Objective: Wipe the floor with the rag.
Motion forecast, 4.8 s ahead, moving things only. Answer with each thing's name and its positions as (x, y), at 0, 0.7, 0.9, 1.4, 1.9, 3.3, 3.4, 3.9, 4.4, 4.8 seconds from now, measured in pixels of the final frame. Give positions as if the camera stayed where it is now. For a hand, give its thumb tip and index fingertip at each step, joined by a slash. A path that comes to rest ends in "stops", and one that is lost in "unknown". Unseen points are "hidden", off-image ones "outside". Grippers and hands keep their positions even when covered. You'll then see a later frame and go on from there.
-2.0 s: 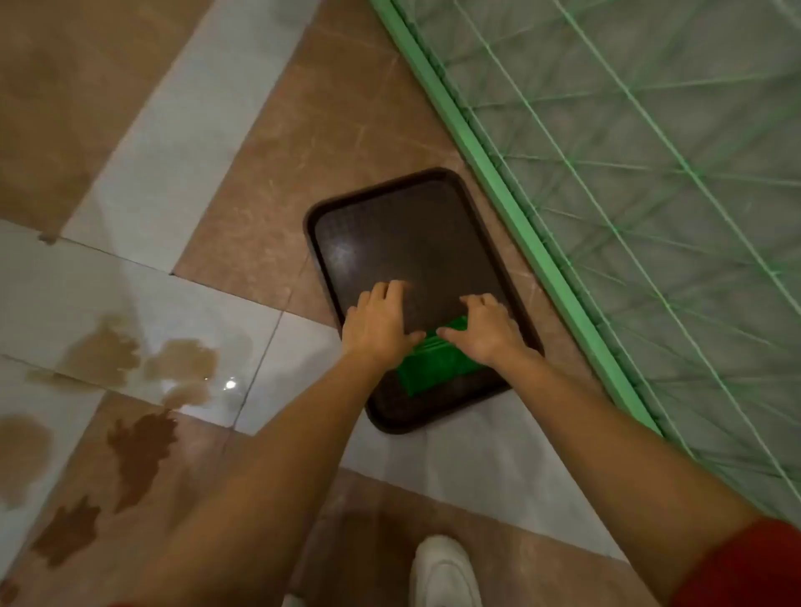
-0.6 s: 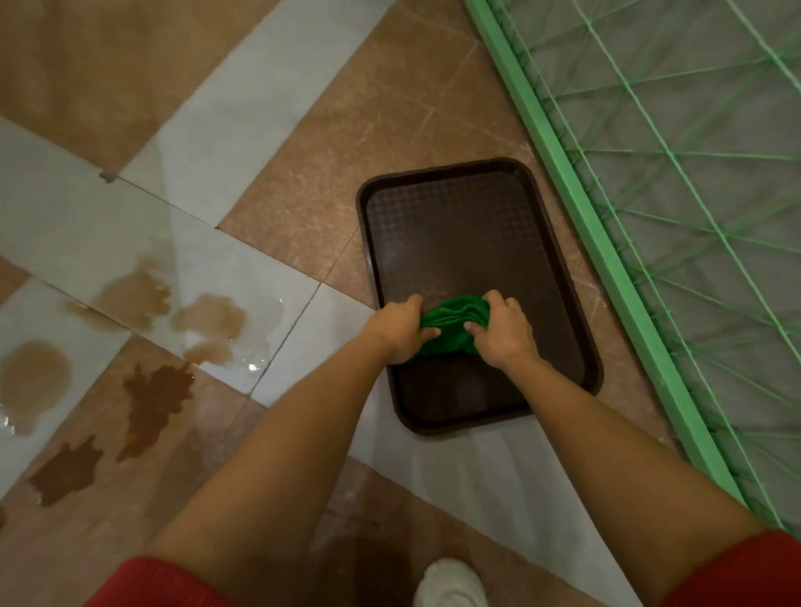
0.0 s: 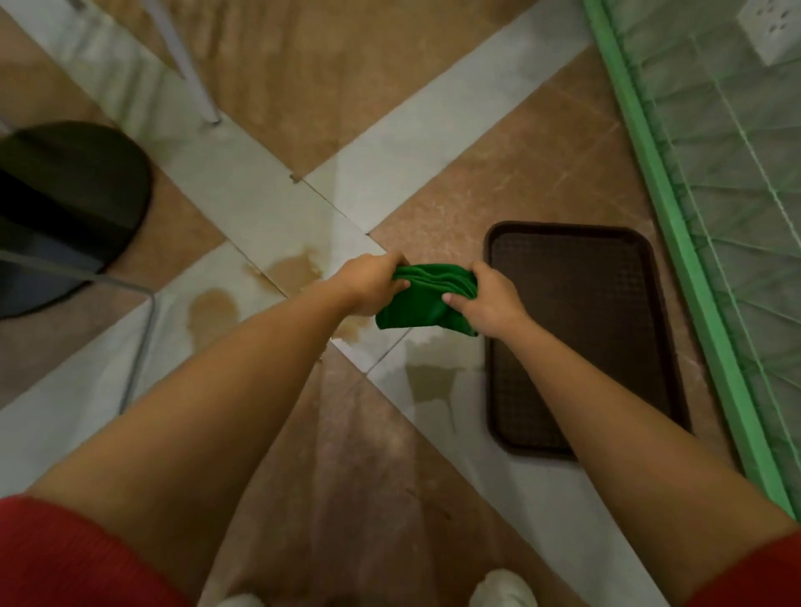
green rag: (428, 298) (325, 325) (326, 335) (371, 338) (370, 341) (372, 332) (373, 332) (370, 321) (389, 320) (406, 304)
left hand: (408, 278)/(403, 268) (294, 314)/(299, 306) (297, 329)/(302, 321) (348, 338)/(348, 322) (355, 333)/(351, 313) (316, 309)/(314, 304) (314, 310)/(312, 303) (313, 313)/(311, 301) (319, 307)/(317, 296) (335, 306)/(331, 288)
right hand: (441, 294)/(458, 275) (340, 314)/(349, 286) (347, 322)/(349, 294) (395, 322)/(391, 304) (372, 326)/(395, 297) (344, 351)/(374, 301) (349, 345)/(375, 301) (350, 329)/(372, 292) (383, 331)/(383, 296) (386, 310)/(408, 281)

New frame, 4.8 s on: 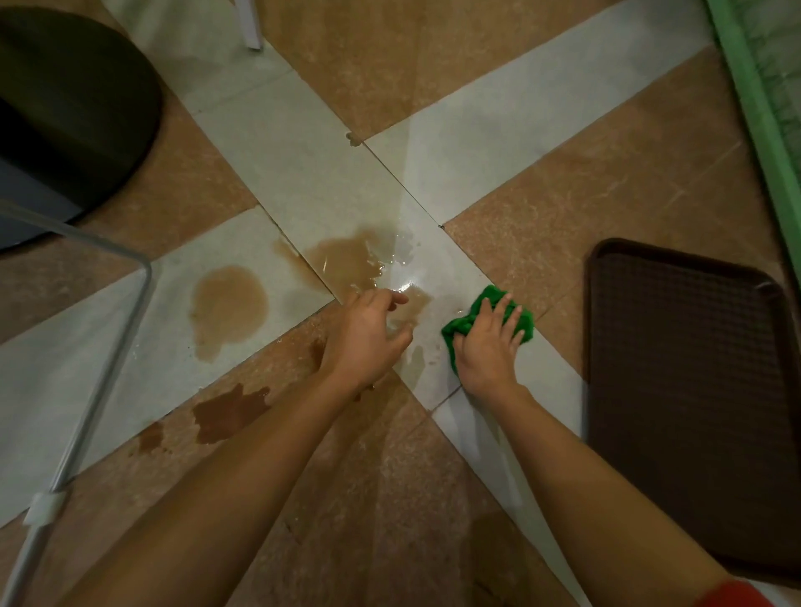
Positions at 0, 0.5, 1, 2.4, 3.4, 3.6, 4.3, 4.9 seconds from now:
green rag: (486, 325) (474, 320) (439, 319) (408, 353) (432, 335) (442, 316) (426, 312) (410, 315)
left hand: (408, 320)/(403, 294) (385, 328)/(373, 283) (376, 333)/(357, 291) (345, 362)/(308, 301) (362, 336)/(349, 286) (360, 327)/(349, 281) (361, 323)/(346, 277) (357, 317)/(343, 273)
right hand: (458, 330)/(490, 296) (449, 323)/(473, 289) (412, 328)/(434, 289) (385, 365)/(392, 318) (410, 344)/(423, 300) (420, 323)/(443, 278) (408, 327)/(413, 274) (395, 330)/(392, 280)

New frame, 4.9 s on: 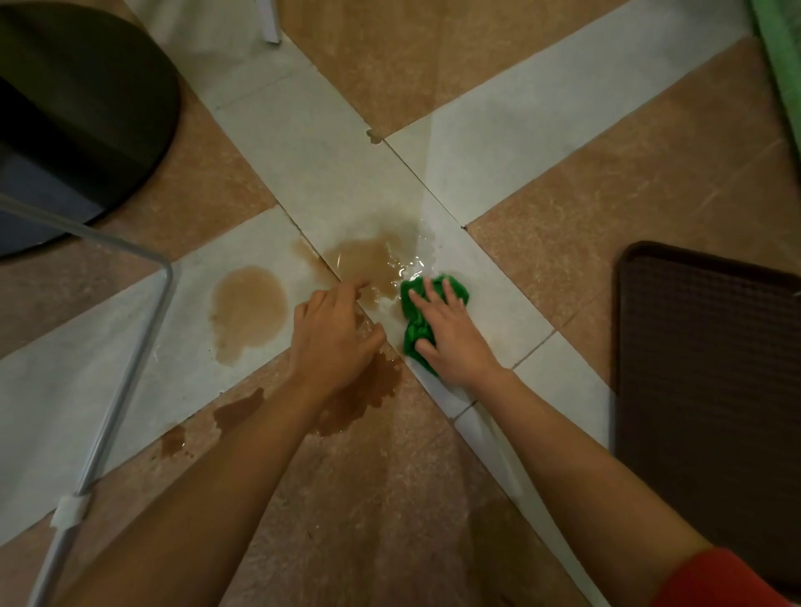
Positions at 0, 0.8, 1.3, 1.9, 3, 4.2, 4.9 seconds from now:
green rag: (432, 319) (438, 327) (486, 331) (473, 351) (449, 323) (447, 326) (448, 253)
left hand: (380, 323)/(366, 277) (378, 336)/(364, 288) (398, 342)/(390, 295) (407, 339)/(398, 294) (391, 339)/(387, 298) (469, 354)/(473, 312) (477, 282)/(460, 235)
right hand: (416, 335)/(414, 283) (417, 328)/(425, 289) (463, 340)/(477, 297) (452, 364)/(457, 316) (424, 324)/(436, 282) (464, 285)/(488, 245) (486, 259)/(507, 225)

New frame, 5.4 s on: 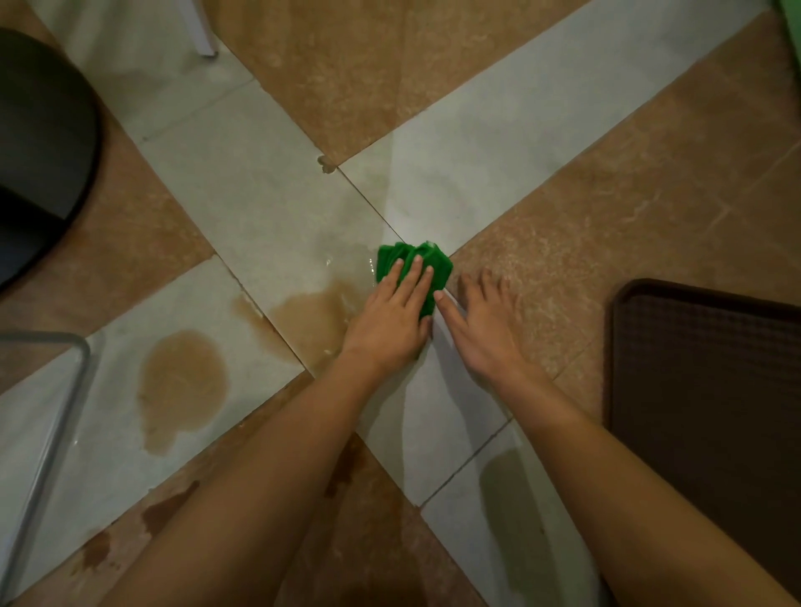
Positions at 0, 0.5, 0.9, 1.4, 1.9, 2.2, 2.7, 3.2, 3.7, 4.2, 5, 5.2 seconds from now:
green rag: (412, 279) (386, 272) (379, 267) (353, 268) (361, 256) (374, 266) (396, 285) (404, 292) (385, 267) (372, 258) (348, 243) (358, 244)
left hand: (432, 307)/(425, 259) (404, 297)/(397, 249) (401, 296)/(392, 246) (383, 279)/(364, 233) (389, 273)/(375, 224) (396, 288)/(390, 239) (407, 311)/(410, 260) (416, 317)/(425, 280) (401, 286)/(403, 245) (381, 281)/(381, 231) (357, 268)/(361, 216) (366, 273)/(373, 218)
right hand: (440, 291)/(464, 266) (430, 301)/(454, 268) (428, 303)/(453, 268) (430, 306)/(452, 272) (417, 302)/(441, 264) (420, 300)/(443, 265) (443, 299)/(465, 268) (439, 294)/(460, 263) (435, 299)/(454, 268) (418, 295)/(436, 264) (408, 294)/(427, 261) (415, 293)/(435, 261)

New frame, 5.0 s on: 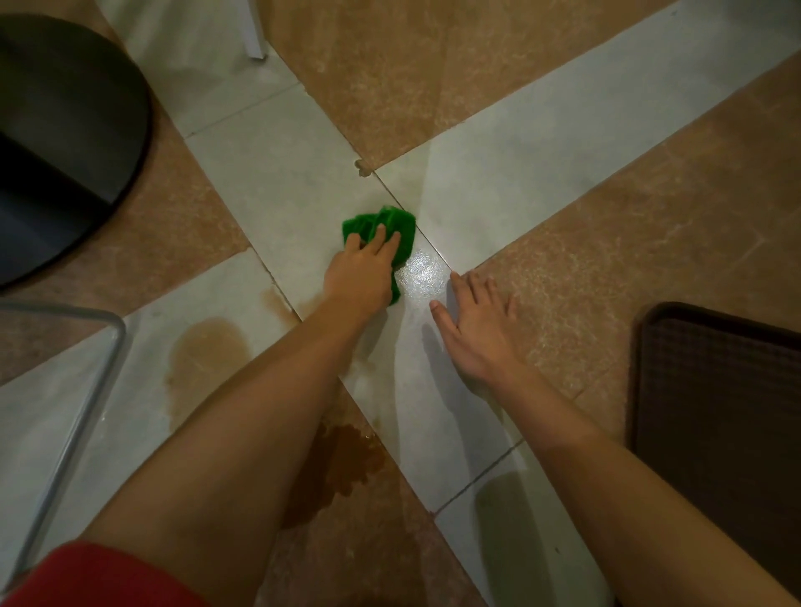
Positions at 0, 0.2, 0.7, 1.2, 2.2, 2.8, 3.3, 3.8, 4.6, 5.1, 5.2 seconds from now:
green rag: (379, 245) (389, 247) (418, 268) (410, 297) (376, 293) (350, 289) (340, 288) (325, 285) (356, 322) (332, 327) (333, 321)
left hand: (386, 270)/(394, 220) (394, 276)/(406, 223) (413, 297)/(436, 251) (425, 312)/(427, 270) (277, 309)/(279, 271) (273, 313)/(259, 270) (258, 323)/(230, 274) (263, 321)/(227, 268) (292, 326)/(266, 271) (288, 324)/(262, 271) (288, 328)/(261, 275)
right hand: (436, 299)/(456, 268) (444, 299)/(464, 269) (444, 298)/(465, 270) (439, 296)/(446, 265) (377, 314)/(379, 258) (353, 299)/(343, 257) (350, 296)/(336, 254) (338, 296)/(318, 253) (354, 330)/(354, 288) (336, 343)/(333, 300) (334, 334)/(336, 290)

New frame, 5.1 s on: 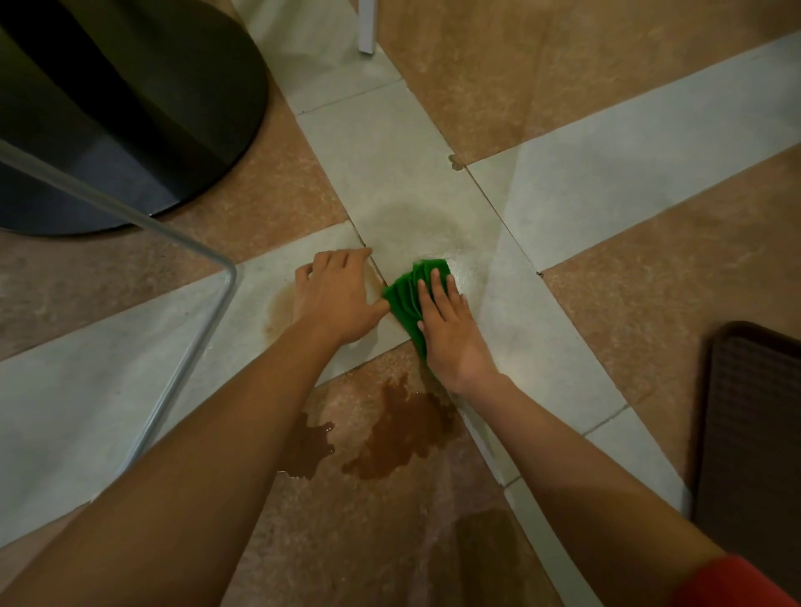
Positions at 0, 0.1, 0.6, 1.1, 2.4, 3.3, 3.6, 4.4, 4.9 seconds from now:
green rag: (419, 302) (420, 296) (402, 288) (394, 284) (390, 273) (370, 257) (363, 253) (443, 230) (463, 244)
left hand: (387, 291)/(367, 240) (385, 296)/(365, 244) (372, 293)/(355, 245) (367, 287)/(350, 242) (371, 281)/(349, 229) (353, 281)/(322, 229) (342, 282)/(312, 228) (361, 267)/(332, 215) (375, 272)/(348, 219)
right hand: (422, 316)/(423, 277) (421, 308)/(427, 268) (397, 305)/(394, 265) (398, 303)/(391, 261) (377, 299)/(361, 255) (362, 285)/(342, 243) (352, 280)/(339, 235) (441, 261)/(444, 203) (461, 270)/(462, 215)

